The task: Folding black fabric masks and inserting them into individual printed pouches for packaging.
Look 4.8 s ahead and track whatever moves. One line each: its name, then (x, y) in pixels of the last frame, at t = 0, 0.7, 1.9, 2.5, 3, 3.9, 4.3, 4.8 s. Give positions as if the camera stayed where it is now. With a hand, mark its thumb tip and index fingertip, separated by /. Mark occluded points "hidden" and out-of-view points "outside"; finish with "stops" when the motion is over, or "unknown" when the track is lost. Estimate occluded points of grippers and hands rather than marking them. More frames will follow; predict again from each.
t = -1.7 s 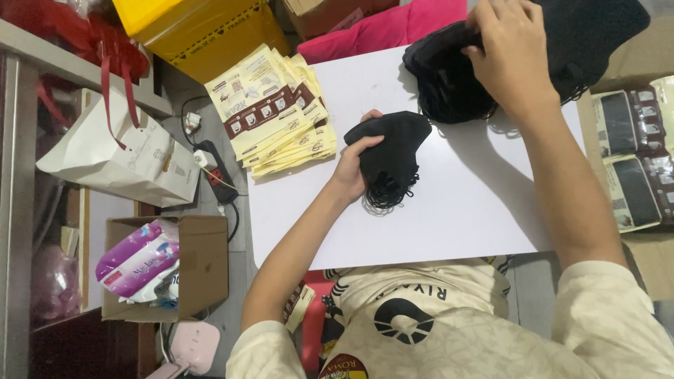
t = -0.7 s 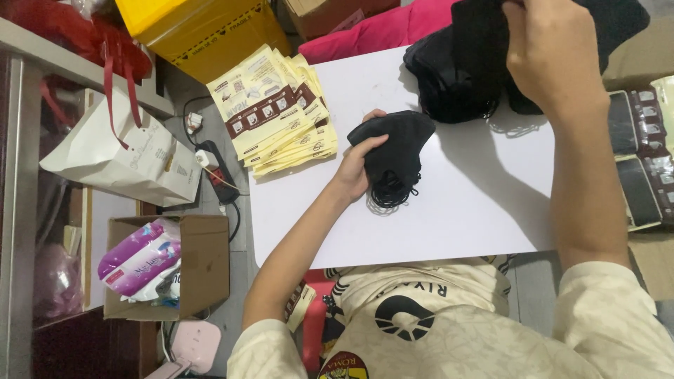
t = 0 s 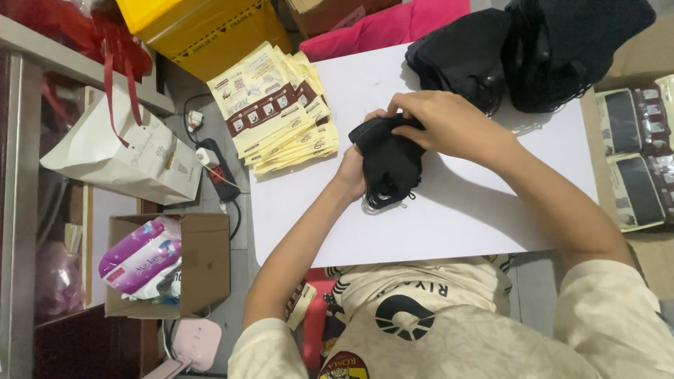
black fabric mask: (460, 55) (460, 55) (460, 55) (460, 55) (460, 55) (455, 62) (467, 59) (436, 95)
right hand: (404, 132)/(395, 114) (406, 130)/(407, 109) (399, 137)/(397, 118) (411, 116)/(408, 107) (470, 47)/(465, 22) (476, 35)/(472, 23) (493, 17)/(497, 8) (473, 74)/(463, 73)

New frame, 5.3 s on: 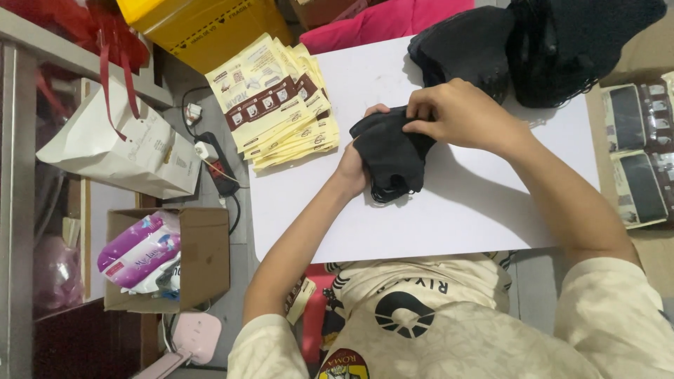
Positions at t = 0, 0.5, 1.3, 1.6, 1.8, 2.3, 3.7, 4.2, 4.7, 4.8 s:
black fabric mask: (463, 47) (463, 47) (463, 47) (463, 47) (463, 47) (463, 47) (456, 56) (464, 66) (394, 157) (393, 155)
left hand: (379, 121)/(386, 109) (356, 112)/(392, 107) (384, 119)/(390, 110) (384, 126)/(383, 106) (384, 127)/(386, 101) (380, 123)/(387, 100) (377, 130)/(388, 108) (381, 133)/(388, 106) (370, 128)/(385, 113) (362, 123)/(385, 113)
right hand: (415, 127)/(413, 119) (418, 122)/(417, 111) (412, 127)/(417, 103) (413, 124)/(416, 98) (414, 125)/(415, 96) (415, 126)/(416, 101) (485, 33)/(486, 30) (486, 60)/(493, 43) (403, 134)/(405, 127) (403, 131)/(406, 123)

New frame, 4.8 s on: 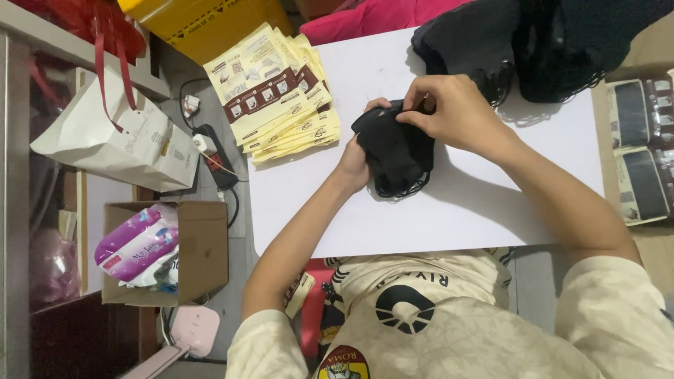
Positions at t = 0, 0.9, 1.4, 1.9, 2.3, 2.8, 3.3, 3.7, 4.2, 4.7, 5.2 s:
bundle of black masks: (392, 148) (398, 139) (425, 141) (414, 139) (416, 147) (421, 161) (417, 148) (417, 157) (420, 161) (382, 186) (389, 150)
yellow printed mask pouch: (250, 82) (250, 82) (250, 82) (250, 82) (250, 82) (250, 82) (250, 82) (268, 69) (263, 73) (320, 64) (342, 62)
left hand: (363, 114)/(387, 105) (383, 120)/(385, 84) (407, 137)/(402, 98) (399, 150)/(412, 129) (413, 151)/(414, 135) (416, 158)/(412, 146) (400, 126)/(398, 132) (294, 103)/(297, 94) (277, 113)/(278, 100) (325, 124)/(350, 110) (344, 128)/(354, 106)
right hand: (405, 122)/(408, 114) (402, 119)/(423, 61) (428, 146)/(433, 134) (423, 160)/(413, 105) (422, 163)/(412, 113) (407, 180)/(401, 122) (407, 155)/(412, 143) (414, 165)/(417, 147) (417, 166)/(415, 147) (385, 196)/(366, 175) (388, 161)/(385, 134)

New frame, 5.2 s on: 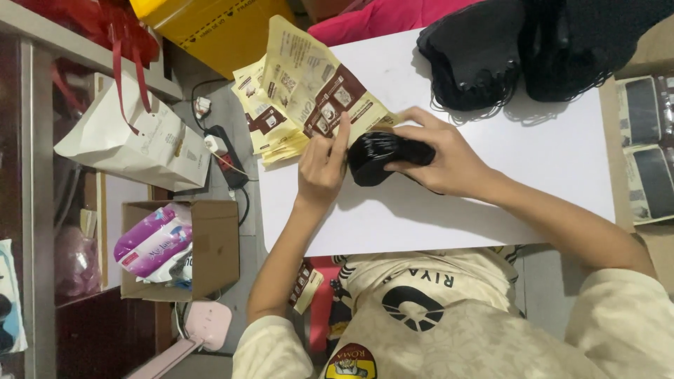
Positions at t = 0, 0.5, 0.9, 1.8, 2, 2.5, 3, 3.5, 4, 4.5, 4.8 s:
bundle of black masks: (386, 156) (407, 155) (427, 146) (426, 151) (412, 147) (398, 143) (380, 148) (377, 148) (353, 132) (404, 148) (427, 139)
yellow printed mask pouch: (321, 89) (334, 93) (358, 110) (356, 111) (361, 115) (362, 114) (387, 143) (389, 137) (374, 135) (386, 142) (421, 145)
left hand: (340, 134)/(351, 112) (361, 146)/(359, 115) (374, 178)/(359, 162) (394, 169)/(386, 148) (399, 170)/(390, 148) (384, 160)/(371, 133) (433, 206)/(421, 163) (394, 171)/(384, 144) (363, 157)/(373, 139) (373, 170)/(422, 144) (450, 227)/(461, 206)
right hand: (386, 167)/(382, 139) (403, 161)/(402, 139) (413, 144)/(415, 117) (400, 148)/(408, 135) (392, 145)/(406, 148) (395, 145)/(399, 157) (393, 148)/(389, 148) (396, 157)/(379, 150) (462, 167)/(419, 144) (436, 170)/(434, 172) (472, 144)/(461, 129)

